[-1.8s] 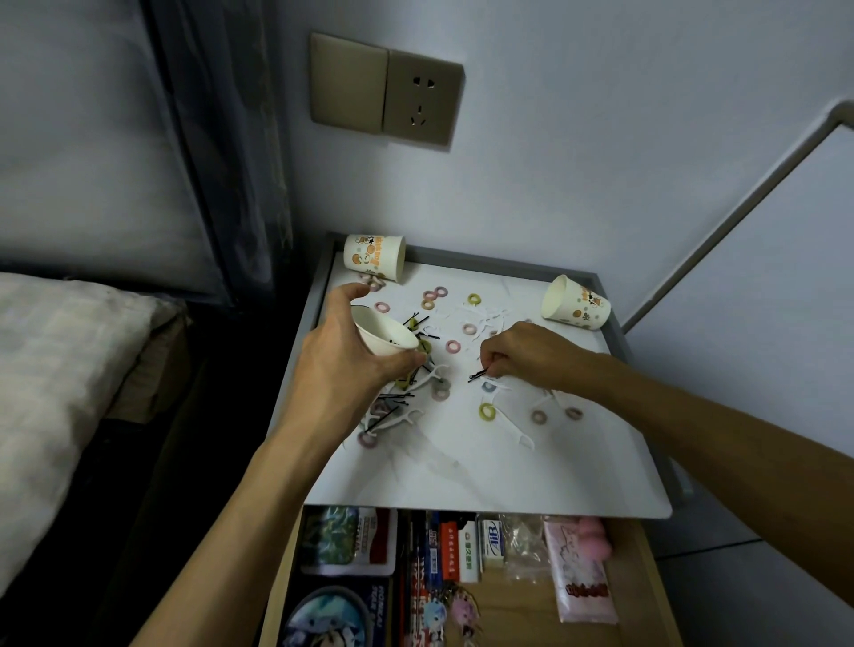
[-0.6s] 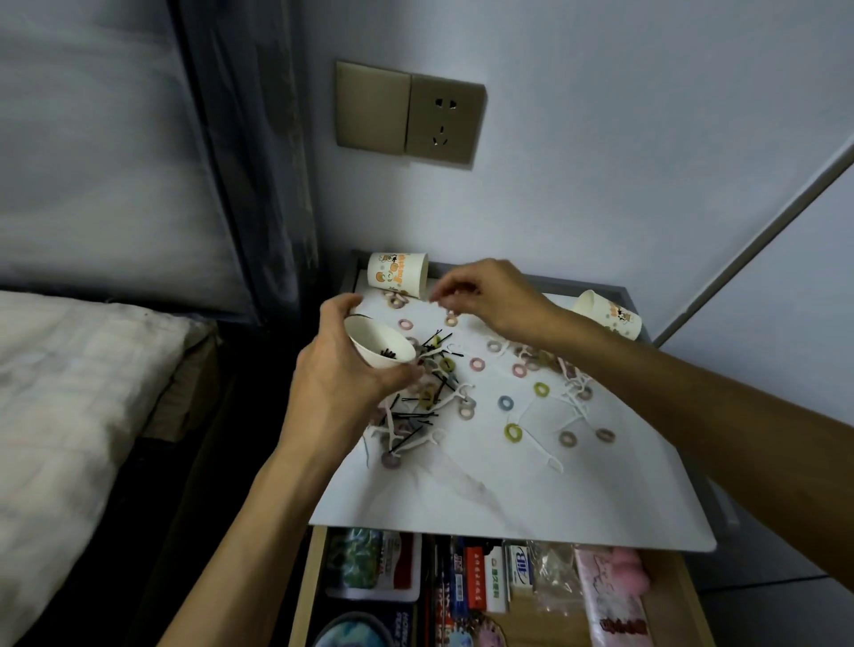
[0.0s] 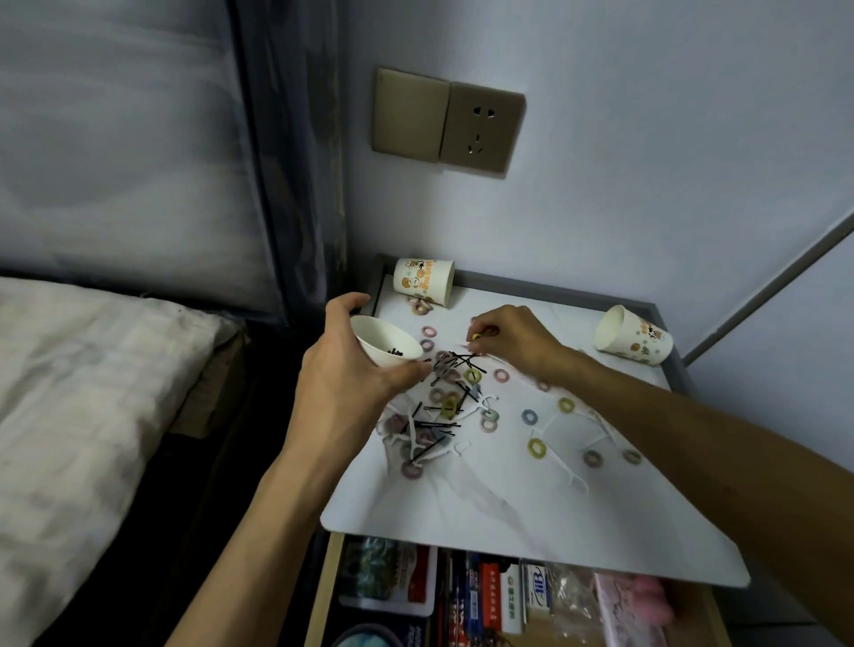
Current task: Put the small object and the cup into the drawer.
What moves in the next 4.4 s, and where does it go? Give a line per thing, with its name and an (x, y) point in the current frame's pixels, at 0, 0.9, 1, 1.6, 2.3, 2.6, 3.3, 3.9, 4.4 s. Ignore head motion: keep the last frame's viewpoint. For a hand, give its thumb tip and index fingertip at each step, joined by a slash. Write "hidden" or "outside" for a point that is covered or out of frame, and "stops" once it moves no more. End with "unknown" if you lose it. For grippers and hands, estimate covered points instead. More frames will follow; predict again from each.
white printed paper cup: (384, 344) (395, 346) (396, 345) (400, 346) (397, 346) (399, 348) (412, 353) (394, 346) (367, 336)
small yellow hair tie: (475, 336) (518, 327) stops
small bunch of black hairpins: hidden (463, 361) (463, 361) (463, 361) (459, 357) (456, 361) (438, 357) hidden hidden
left hand: (434, 364)/(368, 291) (444, 363)/(381, 292) (444, 363)/(381, 292) (447, 362)/(384, 294) (445, 362)/(383, 293) (448, 361)/(386, 293) (465, 377)/(406, 298) (443, 365)/(381, 291) (417, 348)/(348, 282)
right hand: (470, 349)/(470, 346) (518, 341)/(515, 333) (520, 340)/(521, 334) (535, 321)/(524, 319) (463, 366)/(467, 356) (480, 358)/(481, 359) (432, 339)/(423, 332) (489, 361)/(486, 350) (472, 341)/(462, 341)

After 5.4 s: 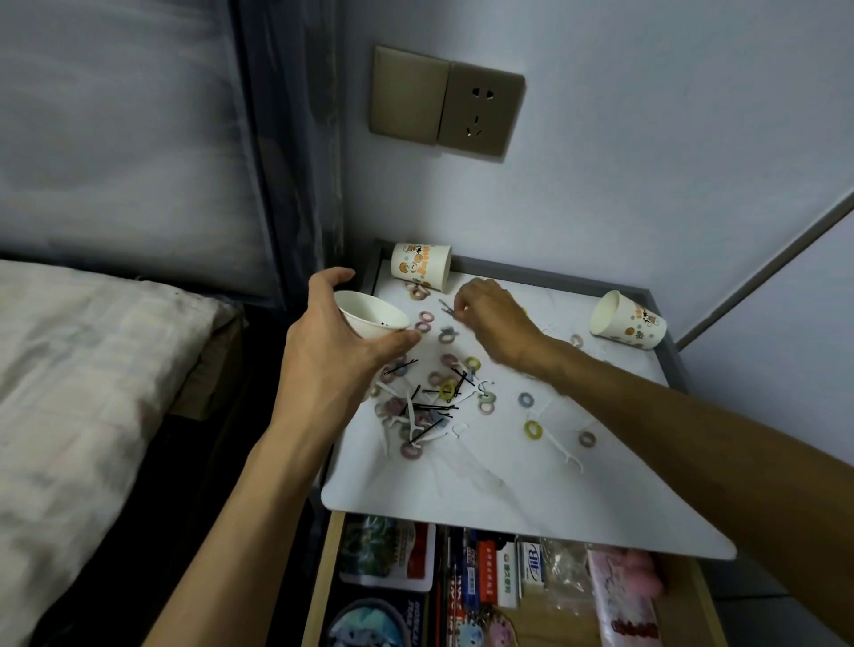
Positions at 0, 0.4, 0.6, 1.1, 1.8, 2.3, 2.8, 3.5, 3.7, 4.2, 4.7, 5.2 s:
white printed paper cup: (370, 317) (391, 327) (400, 330) (341, 310) (338, 306) (350, 308) (361, 310) (367, 310) (370, 310) (383, 322) (397, 327) (385, 324)
small bunch of black hairpins: (448, 310) (445, 291) (414, 334) hidden hidden hidden hidden hidden hidden hidden hidden hidden
small bunch of black hairpins: hidden hidden hidden (410, 340) (395, 364) (423, 331) (465, 326) (459, 376) (458, 379) (473, 312) (432, 287) hidden
left hand: (420, 329)/(353, 263) (437, 344)/(375, 273) (450, 351)/(394, 272) (392, 325)/(323, 256) (390, 317)/(319, 253) (401, 319)/(330, 255) (410, 322)/(340, 256) (418, 321)/(347, 255) (420, 322)/(350, 256) (433, 339)/(367, 266) (441, 353)/(384, 270) (431, 344)/(368, 266)
right hand: (461, 315)/(458, 317) (455, 286)/(452, 293) (407, 321)/(402, 322) (419, 343)/(411, 337) (404, 364)/(397, 363) (440, 333)/(434, 329) (482, 329)/(473, 323) (465, 378)/(469, 377) (486, 379)/(487, 382) (488, 310)/(476, 312) (449, 324)/(438, 314) (460, 393)/(454, 370)

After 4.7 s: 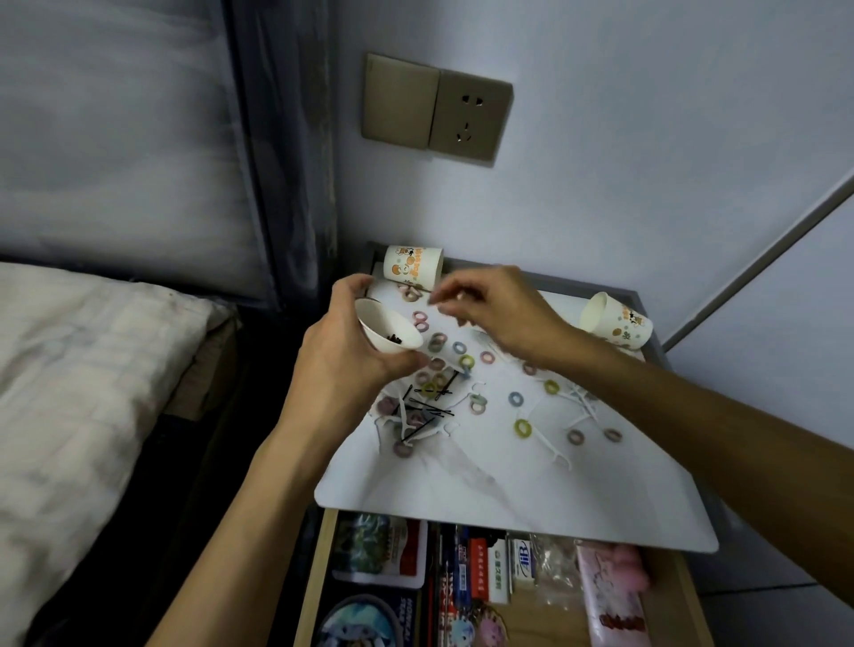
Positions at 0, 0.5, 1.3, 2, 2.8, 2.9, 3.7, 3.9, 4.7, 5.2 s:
black hairpin: hidden (453, 381) (429, 395) (465, 337) hidden hidden hidden hidden hidden hidden
black hairpin: hidden hidden hidden (453, 390) (445, 393) (447, 399) (436, 338) (382, 334) hidden hidden
small bunch of black hairpins: (428, 407) (428, 407) (428, 407) (428, 407) (428, 407) (428, 407) (428, 407) (428, 407) (423, 416) (440, 382)
right hand: (439, 325)/(428, 316) (451, 393)/(445, 370) (435, 392)/(433, 392) (483, 332)/(478, 338) (451, 393)/(447, 387) (449, 395)/(449, 389) (441, 340)/(438, 344) (389, 317)/(383, 316) (443, 414)/(438, 411) (460, 383)/(447, 378)

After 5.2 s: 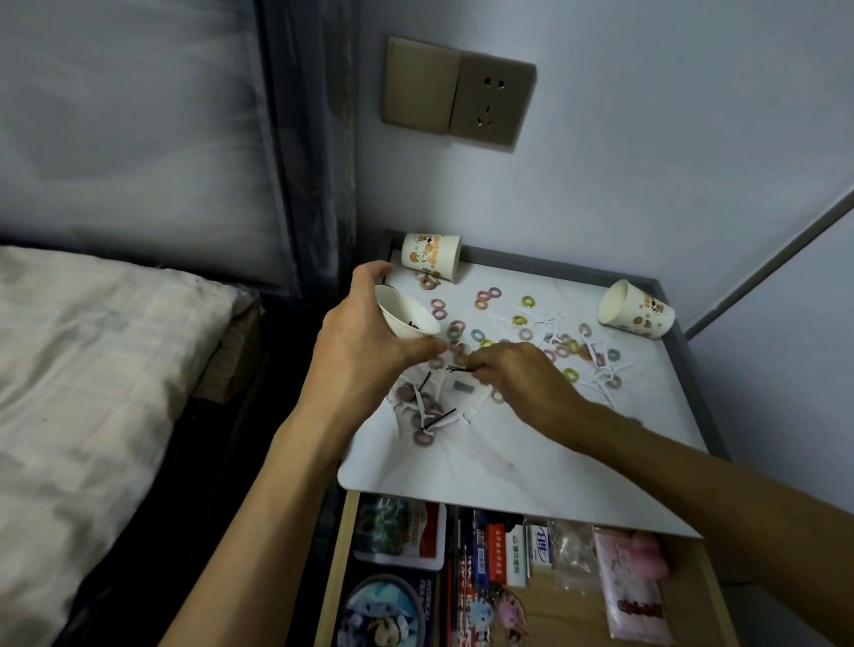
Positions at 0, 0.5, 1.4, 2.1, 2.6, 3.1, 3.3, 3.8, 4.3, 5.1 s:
white printed paper cup: (406, 316) (408, 323) (383, 306) (383, 305) (378, 305) (405, 314) (424, 323) (486, 370) (646, 541) outside
small bunch of black hairpins: (460, 368) (417, 327) hidden hidden hidden hidden hidden hidden hidden hidden
black hairpin: (439, 419) (439, 419) (446, 415) (453, 397) (425, 386) (478, 332) (463, 293) hidden hidden hidden
left hand: (449, 341)/(394, 259) (453, 352)/(412, 267) (428, 333)/(373, 252) (427, 332)/(371, 252) (422, 330)/(367, 250) (447, 346)/(398, 258) (464, 356)/(419, 262) (534, 433)/(507, 304) (681, 524)/(605, 456) outside
right hand: (480, 369)/(467, 364) (420, 312)/(407, 302) (453, 423)/(453, 416) (459, 397)/(453, 394) (426, 388)/(426, 387) (484, 325)/(475, 326) (478, 289)/(470, 278) (519, 366)/(517, 368) (690, 538)/(694, 574) (756, 617)/(741, 631)

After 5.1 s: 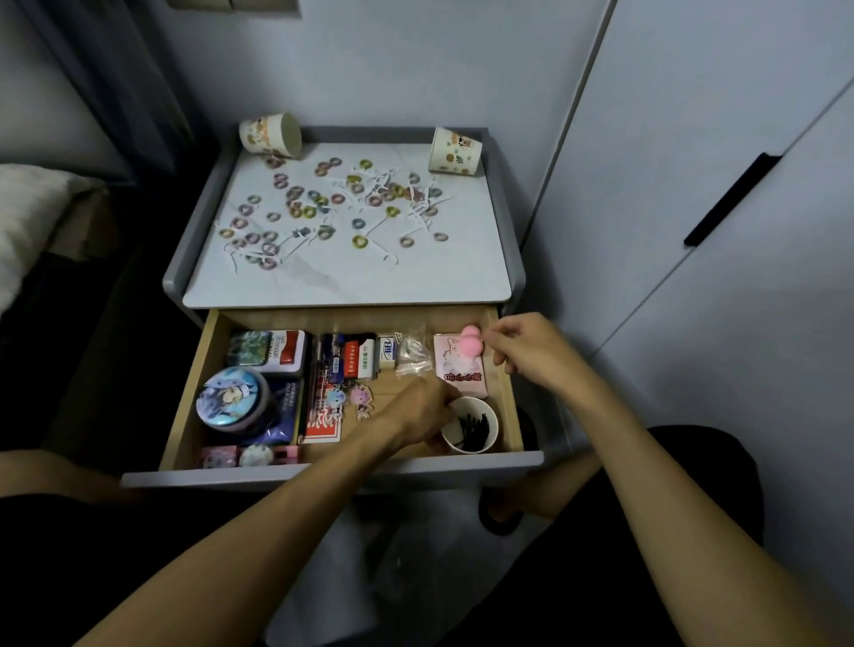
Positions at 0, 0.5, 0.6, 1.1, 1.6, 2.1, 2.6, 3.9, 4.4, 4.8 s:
white printed paper cup: (455, 152) (455, 152) (455, 152) (455, 152) (438, 144) (304, 191) (299, 200) (305, 201) stops
white dental floss picks: hidden hidden hidden hidden hidden hidden (414, 213) (404, 211) (416, 222) (347, 180)
left hand: (442, 409)/(456, 414) (454, 396)/(457, 378) (435, 368)/(439, 353) (321, 210)/(331, 206) (291, 196)/(299, 188) (321, 195)/(266, 131) (310, 208)/(260, 139) (314, 211)/(270, 142) (320, 215)/(279, 146) (316, 224)/(274, 143)
right hand: (482, 328)/(477, 342) (469, 336)/(464, 335) (471, 337)/(466, 334) (444, 203)/(426, 174) (441, 149)/(445, 141) (309, 175)/(305, 182) (404, 223)/(420, 218) (405, 210)/(411, 205) (413, 229)/(417, 223) (353, 181)/(356, 178)

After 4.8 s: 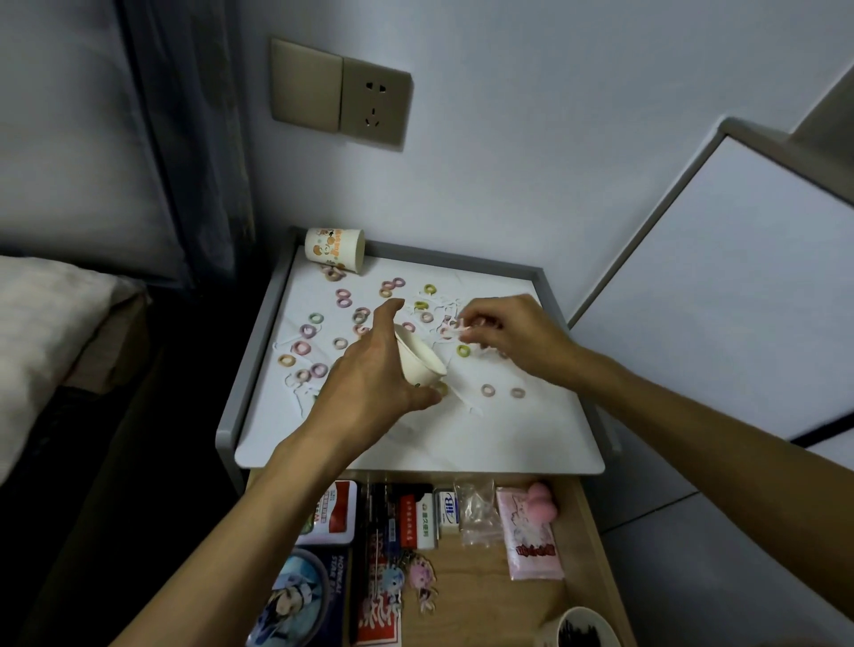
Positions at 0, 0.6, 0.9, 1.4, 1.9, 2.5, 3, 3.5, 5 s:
white printed paper cup: (419, 358) (418, 348) (412, 351) (395, 345) (396, 340) (407, 343) (409, 342) (409, 344) (415, 347)
white dental floss picks: (455, 331) (446, 313) (425, 346) hidden hidden hidden hidden hidden hidden
white dental floss picks: hidden hidden hidden hidden (493, 324) (478, 343) (502, 326) (472, 358) (483, 357)
left hand: (444, 395)/(402, 295) (446, 386)/(400, 289) (443, 387)/(401, 287) (436, 376)/(380, 284) (435, 373)/(384, 277) (445, 378)/(394, 284) (445, 377)/(395, 285) (443, 377)/(393, 285) (449, 376)/(400, 288)
right hand: (463, 335)/(463, 330) (428, 302)/(425, 295) (423, 352)/(407, 346) (463, 325)/(446, 315) (500, 333)/(483, 320) (487, 340)/(490, 336) (512, 325)/(508, 323) (477, 361)/(475, 356) (488, 359)/(483, 354)

